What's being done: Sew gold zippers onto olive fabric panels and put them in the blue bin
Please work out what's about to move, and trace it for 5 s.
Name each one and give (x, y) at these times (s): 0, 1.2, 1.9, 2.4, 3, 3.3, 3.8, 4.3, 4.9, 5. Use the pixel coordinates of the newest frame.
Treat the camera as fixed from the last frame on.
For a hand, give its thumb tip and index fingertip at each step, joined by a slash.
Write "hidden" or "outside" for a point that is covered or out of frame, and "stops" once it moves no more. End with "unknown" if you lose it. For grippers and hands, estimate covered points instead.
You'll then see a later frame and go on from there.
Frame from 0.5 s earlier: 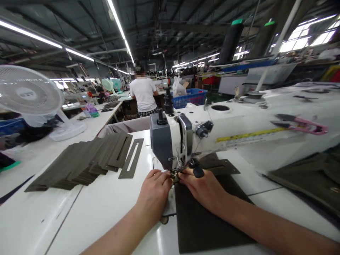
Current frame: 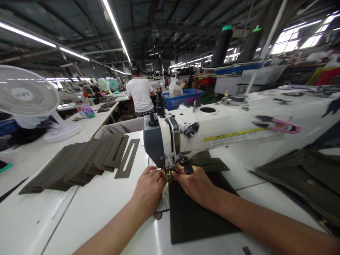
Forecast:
olive fabric panel with gold zipper and slotted facing: (201, 198) (201, 239) (200, 192) (203, 220) (206, 221) (206, 222) (208, 217) (203, 221) (205, 219) (209, 219)
left hand: (166, 179)/(168, 183) (178, 202)/(181, 197) (166, 184)/(166, 186) (166, 234)/(177, 232) (167, 202)/(171, 198) (167, 198)/(172, 197) (168, 198)/(172, 197) (166, 192)/(174, 188) (170, 193)/(175, 189) (169, 193)/(176, 189)
right hand: (176, 175)/(174, 181) (218, 210)/(218, 228) (175, 229)/(182, 209) (188, 168)/(187, 165) (201, 161)/(198, 165) (198, 168)/(203, 170) (203, 165)/(209, 170) (181, 195)/(172, 183) stops

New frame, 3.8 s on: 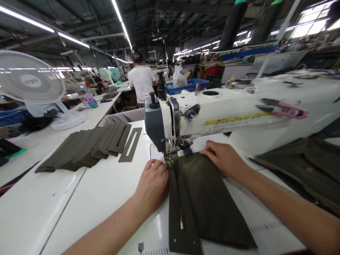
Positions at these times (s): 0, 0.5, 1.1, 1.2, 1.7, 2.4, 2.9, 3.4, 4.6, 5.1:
olive fabric panel with gold zipper and slotted facing: (203, 197) (199, 199) (200, 198) (204, 198) (201, 193) (202, 193) (201, 187) (196, 174) (192, 169) (190, 168)
left hand: (167, 179)/(171, 179) (165, 174)/(173, 171) (169, 176)/(174, 173) (169, 176)/(175, 173) (166, 177)/(174, 171) (168, 187)/(175, 182) (171, 181)/(175, 179) (167, 177)/(176, 172) (164, 187)/(173, 171) (166, 185)/(174, 172)
right hand: (202, 152)/(207, 156) (179, 178)/(171, 167) (179, 177)/(173, 167) (180, 177)/(173, 167) (177, 179)/(178, 176) (191, 229)/(178, 214) (190, 218)/(177, 208) (183, 197)/(174, 190) (174, 158)/(176, 160) (176, 155)/(177, 154)

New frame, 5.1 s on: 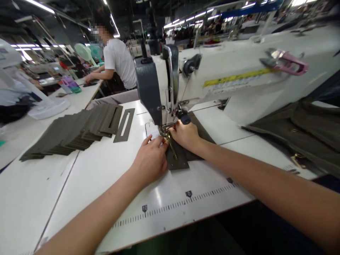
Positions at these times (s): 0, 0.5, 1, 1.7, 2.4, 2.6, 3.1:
olive fabric panel with gold zipper and slotted facing: (186, 140) (191, 138) (189, 131) (187, 131) (182, 127) stops
left hand: (163, 157)/(170, 145) (166, 158)/(174, 152) (163, 145)/(170, 142) (165, 149)/(169, 151) (162, 139)/(166, 140) stops
right hand: (172, 130)/(173, 130) (179, 167)/(171, 152) (176, 151)/(166, 140) (177, 150)/(169, 145) (174, 135)/(167, 139) stops

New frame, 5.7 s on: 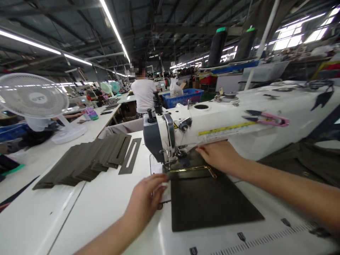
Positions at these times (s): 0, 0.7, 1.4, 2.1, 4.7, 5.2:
olive fabric panel with gold zipper and slotted facing: (207, 190) (202, 189) (200, 184) (200, 183) hidden hidden
olive slotted fabric strip: (130, 156) (130, 156) (130, 156) (130, 156) (130, 155) (129, 175)
left hand: (165, 185)/(171, 180) (167, 177)/(170, 180) (165, 173)/(169, 174) (164, 172)/(168, 174) (129, 182)/(130, 171) unknown
right hand: (193, 151)/(194, 151) (179, 176)/(172, 173) (177, 171)/(172, 172) (176, 172)/(171, 172) unknown

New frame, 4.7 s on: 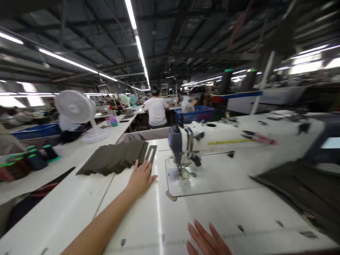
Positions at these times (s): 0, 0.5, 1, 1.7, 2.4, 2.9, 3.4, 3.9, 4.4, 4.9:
olive fabric panel with gold zipper: (300, 191) (303, 186) (231, 197) (223, 216) (226, 201) (231, 203) (234, 200) (233, 211) (228, 206) (229, 209)
olive slotted fabric strip: (150, 157) (151, 171) (153, 194) stops

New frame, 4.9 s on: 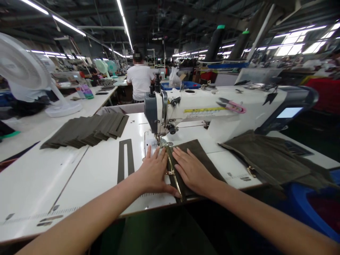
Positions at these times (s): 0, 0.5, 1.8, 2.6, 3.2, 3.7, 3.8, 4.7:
olive slotted fabric strip: (125, 161) (125, 161) (143, 184) (168, 180) (163, 173) (159, 168) (162, 171) (166, 177)
left hand: (180, 197)/(170, 152) (176, 185)/(173, 163) (132, 199)/(144, 173) (158, 162)/(164, 159) (158, 161)/(165, 155) (156, 162)/(164, 154) (156, 162)/(164, 155) (159, 162)/(166, 160)
right hand: (179, 164)/(173, 153) (175, 165)/(170, 154) (173, 164)/(166, 154) (171, 170)/(164, 158) (164, 164)/(160, 150) (165, 162)/(163, 148) (167, 163)/(164, 149) (173, 168)/(162, 155)

